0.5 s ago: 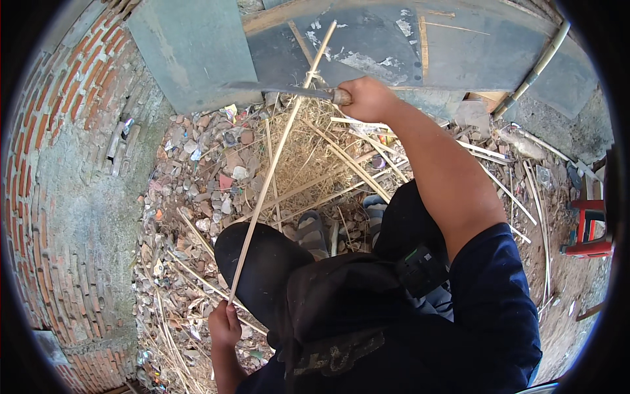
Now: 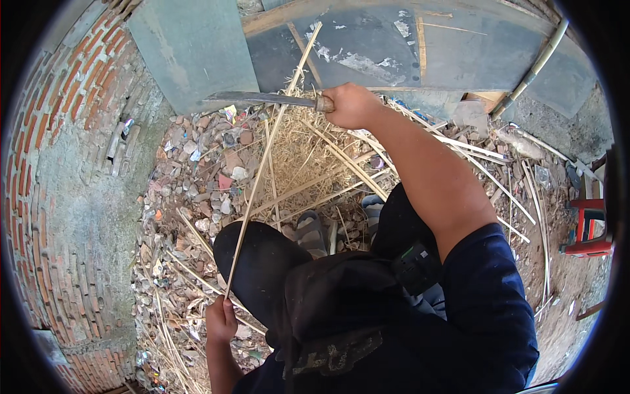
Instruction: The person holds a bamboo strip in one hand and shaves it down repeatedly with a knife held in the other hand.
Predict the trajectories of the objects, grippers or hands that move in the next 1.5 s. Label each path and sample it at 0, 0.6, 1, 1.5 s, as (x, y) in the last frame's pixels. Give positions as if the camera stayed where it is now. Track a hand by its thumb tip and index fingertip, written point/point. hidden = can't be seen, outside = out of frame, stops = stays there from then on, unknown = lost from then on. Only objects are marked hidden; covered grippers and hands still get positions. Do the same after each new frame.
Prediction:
long knife with wooden handle: (273, 98) (259, 143) (270, 122) (299, 78)
left hand: (228, 299)/(228, 310) (231, 310)/(231, 320) stops
right hand: (333, 112)/(329, 106) (319, 129)/(318, 125) (331, 119)/(330, 115) (350, 98)/(345, 91)

